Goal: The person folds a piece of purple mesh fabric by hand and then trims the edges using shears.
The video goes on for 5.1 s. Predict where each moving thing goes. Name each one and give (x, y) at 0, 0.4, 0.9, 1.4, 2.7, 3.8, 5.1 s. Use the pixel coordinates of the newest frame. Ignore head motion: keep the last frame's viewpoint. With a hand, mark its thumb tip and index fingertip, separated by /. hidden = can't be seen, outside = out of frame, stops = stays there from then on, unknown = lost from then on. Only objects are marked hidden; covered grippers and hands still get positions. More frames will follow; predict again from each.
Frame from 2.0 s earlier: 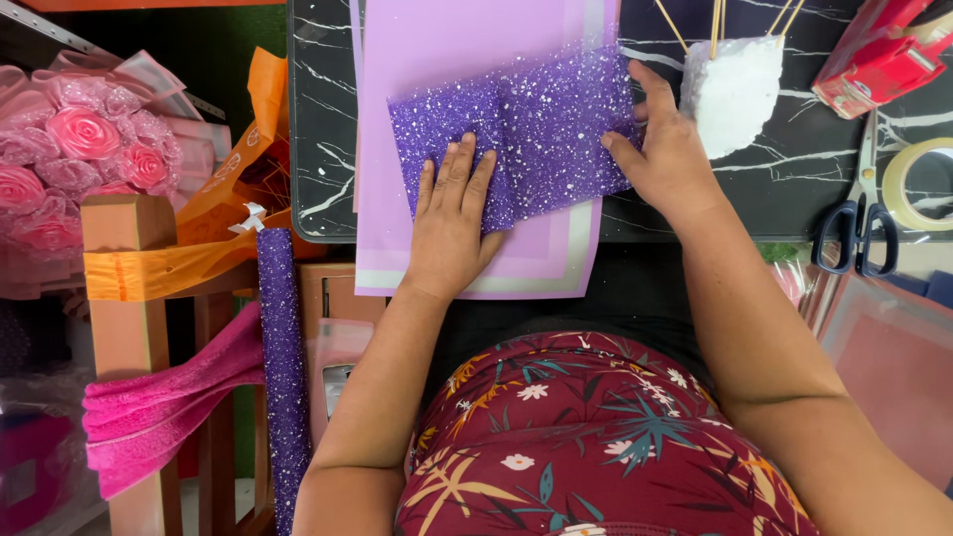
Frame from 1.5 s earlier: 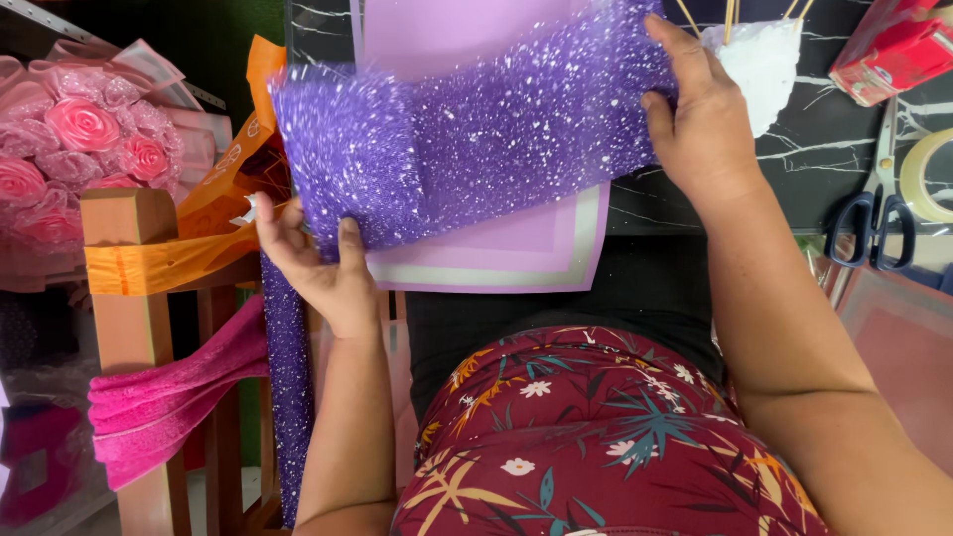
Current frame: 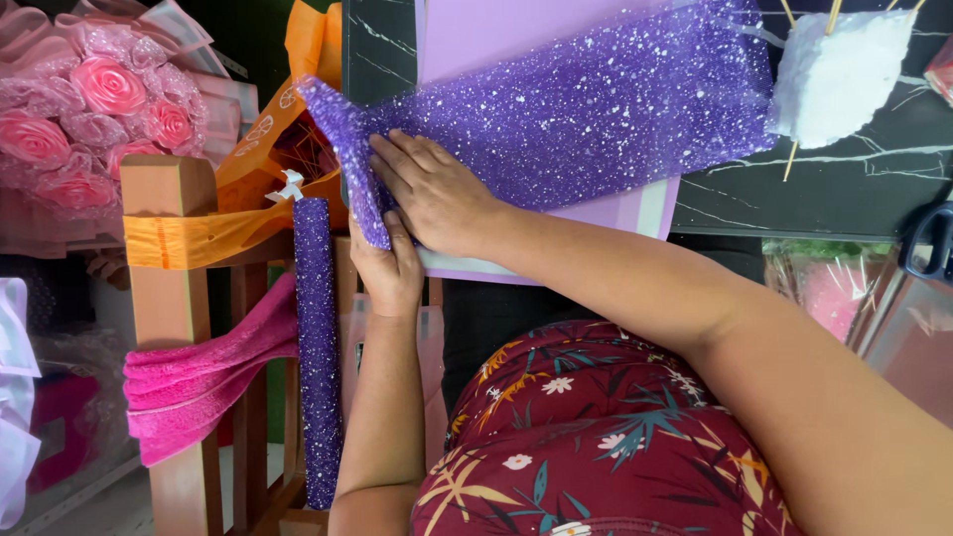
purple white-speckled mesh fabric piece: (543, 119) (554, 121) (562, 112) (576, 111) (554, 118) (572, 105) (578, 108)
left hand: (388, 214)/(359, 183) (409, 212)/(405, 165) (427, 223)/(423, 168) (434, 226)/(445, 173) (447, 225)/(462, 194) (454, 239)/(464, 200) (445, 214)/(377, 181)
right hand: (391, 210)/(369, 157) (387, 203)/(378, 174) (410, 66)/(388, 80) (401, 94)/(372, 63) (381, 175)/(351, 142) (451, 208)/(428, 117) (478, 202)/(435, 118)

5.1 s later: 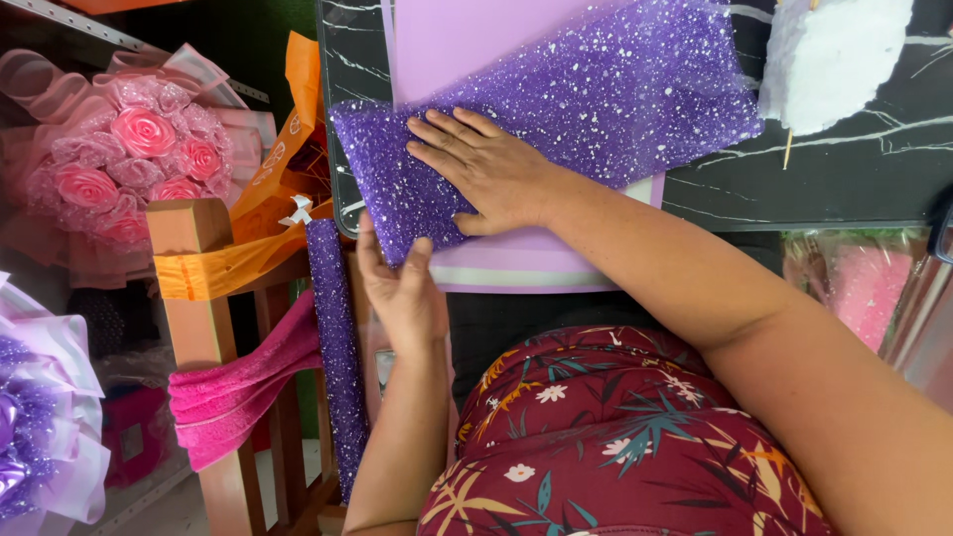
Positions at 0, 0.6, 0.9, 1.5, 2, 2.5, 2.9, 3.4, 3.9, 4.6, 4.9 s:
purple white-speckled mesh fabric piece: (551, 119) (551, 116) (561, 117) (579, 113) (589, 108) (606, 92) (594, 99) (598, 100) (601, 102) stops
left hand: (426, 238)/(362, 211) (426, 227)/(389, 207) (442, 228)/(396, 200) (461, 228)/(420, 192) (477, 213)/(471, 170) (486, 213)/(506, 166) (496, 205)/(504, 168) (496, 215)/(503, 154) (508, 214)/(504, 155) (487, 167)/(482, 116) (525, 164)/(469, 98)
right hand: (462, 221)/(410, 144) (457, 205)/(417, 134) (448, 200)/(422, 126) (457, 191)/(432, 106) (483, 130)/(446, 88) (496, 67)/outside (491, 135)/(467, 97) (525, 122)/(515, 82) (520, 128)/(514, 99) (531, 130)/(514, 111) (528, 129)/(512, 110)

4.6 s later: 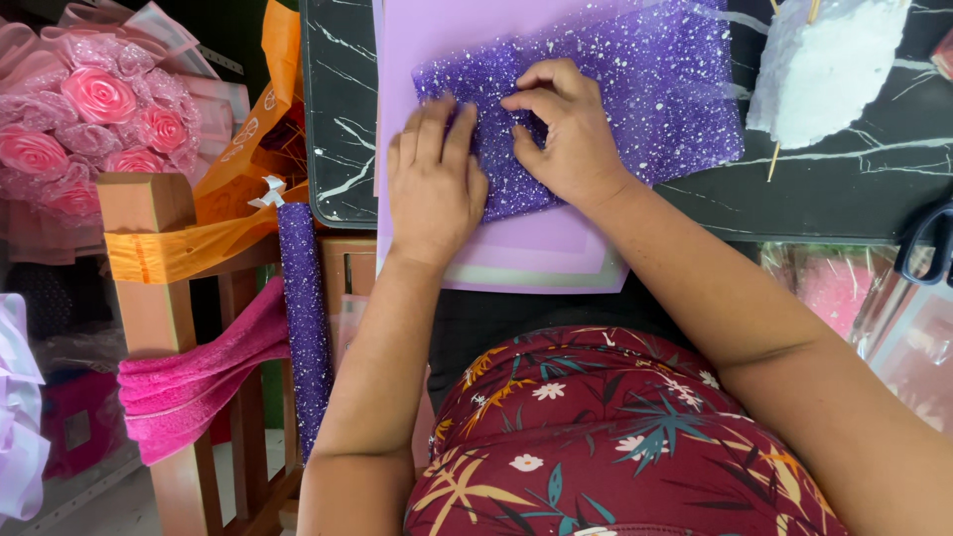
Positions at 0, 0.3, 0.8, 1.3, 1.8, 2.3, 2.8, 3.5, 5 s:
purple white-speckled mesh fabric piece: (599, 104) (598, 105) (577, 101) (576, 100) (575, 102) (574, 101) (583, 102) (616, 71) (619, 97)
left hand: (473, 160)/(471, 107) (512, 160)/(457, 87) (506, 156)/(460, 85) (502, 158)/(460, 83) (517, 167)/(480, 88) (518, 178)/(453, 88) (482, 188)/(427, 115) (529, 132)/(528, 80) (573, 106)/(542, 67)
right hand: (520, 125)/(504, 104) (518, 124)/(502, 103) (573, 174)/(548, 138) (532, 181)/(533, 149) (539, 180)/(538, 151) (501, 125)/(486, 70) (497, 120)/(501, 78) (526, 98)/(542, 105) (630, 103)/(664, 1)

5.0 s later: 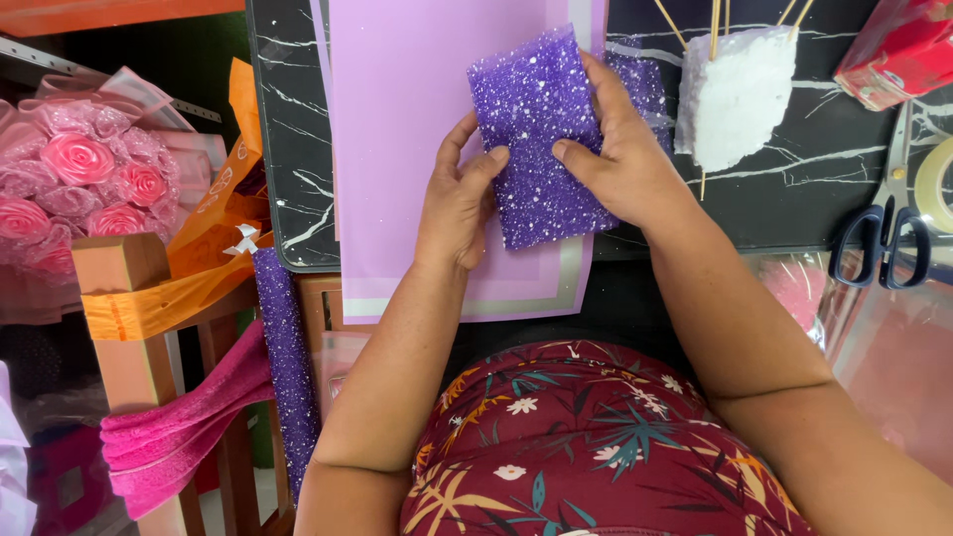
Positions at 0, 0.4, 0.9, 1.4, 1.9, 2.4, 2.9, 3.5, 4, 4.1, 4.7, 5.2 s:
purple white-speckled mesh fabric piece: (548, 137) (528, 192) (468, 184) (490, 219) (498, 264) (496, 271) (494, 275) (500, 273) (481, 190) (483, 183) (463, 141) (452, 154)
left hand: (505, 150)/(480, 112) (518, 191)/(500, 173) (429, 224)/(406, 213) (385, 288)/(379, 234) (439, 290)/(403, 231) (447, 297)/(429, 258) (448, 297)/(436, 264) (446, 287)/(437, 258) (431, 210)/(421, 184) (440, 199)/(429, 172) (441, 173)/(432, 144) (400, 137)/(396, 131)
right hand: (558, 143)/(575, 51) (544, 208)/(554, 118) (578, 291)/(637, 175) (549, 266)/(552, 233) (567, 291)/(553, 254) (565, 297)/(553, 258) (566, 275)/(551, 246) (572, 270)/(560, 243) (583, 252)/(608, 188) (573, 246)/(580, 192) (523, 172)/(510, 125) (565, 221)/(544, 223)

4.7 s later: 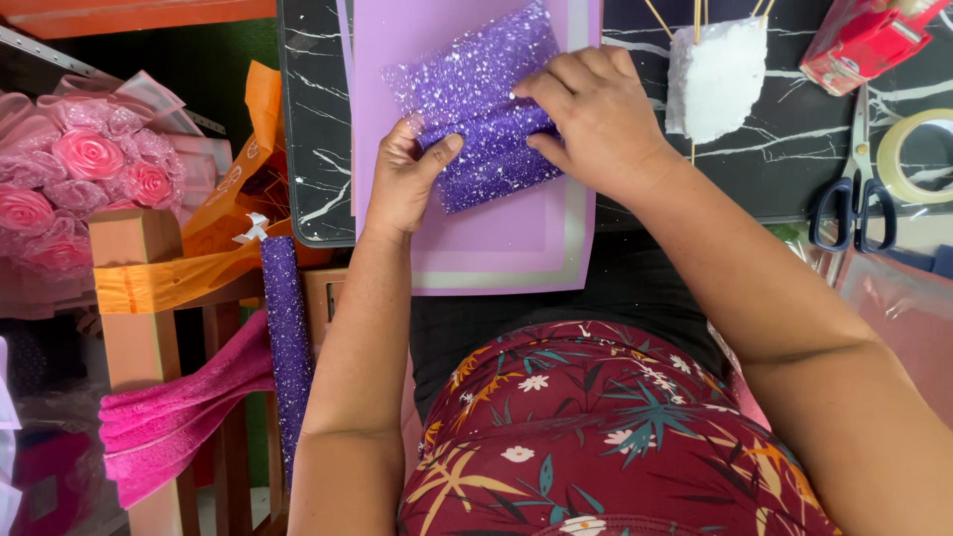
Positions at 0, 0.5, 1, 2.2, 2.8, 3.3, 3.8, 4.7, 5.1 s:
purple white-speckled mesh fabric piece: (479, 110) (472, 116) (464, 140) (452, 144) (462, 157) (456, 155) (459, 160) (490, 158) (489, 161)
left hand: (459, 140)/(451, 114) (426, 99)/(420, 98) (428, 142)/(410, 101) (435, 180)/(415, 163) (458, 213)/(423, 164) (457, 214)/(424, 165) (457, 213)/(426, 163) (492, 234)/(522, 193) (526, 295)/(543, 247)
right hand: (532, 141)/(523, 93) (573, 180)/(555, 179) (544, 214)/(531, 203) (544, 236)/(541, 231) (577, 267)/(552, 250) (552, 307)/(548, 256) (563, 257)/(552, 238) (612, 241)/(602, 241) (610, 237)/(598, 238)

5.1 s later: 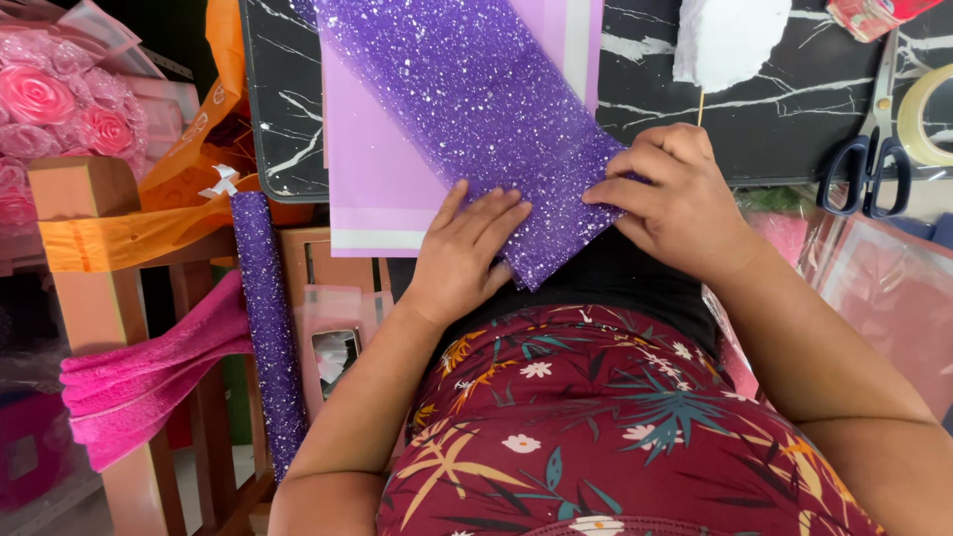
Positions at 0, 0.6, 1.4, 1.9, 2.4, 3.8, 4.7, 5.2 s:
purple white-speckled mesh fabric piece: (474, 107) (439, 64) (463, 93) (466, 98) (465, 102) (458, 89) (475, 92) (474, 81)
left hand: (512, 257)/(531, 205) (515, 241)/(505, 195) (487, 200)/(455, 145) (481, 199)/(455, 146) (479, 196)/(455, 148) (501, 224)/(493, 171) (481, 236)/(484, 172) (451, 195)/(454, 143)
right hand: (604, 195)/(591, 195) (588, 158)/(579, 123) (582, 144)/(587, 105) (583, 143)/(584, 97) (581, 140)/(586, 131) (574, 128)/(558, 117) (566, 142)/(557, 133) (582, 137)/(568, 126)

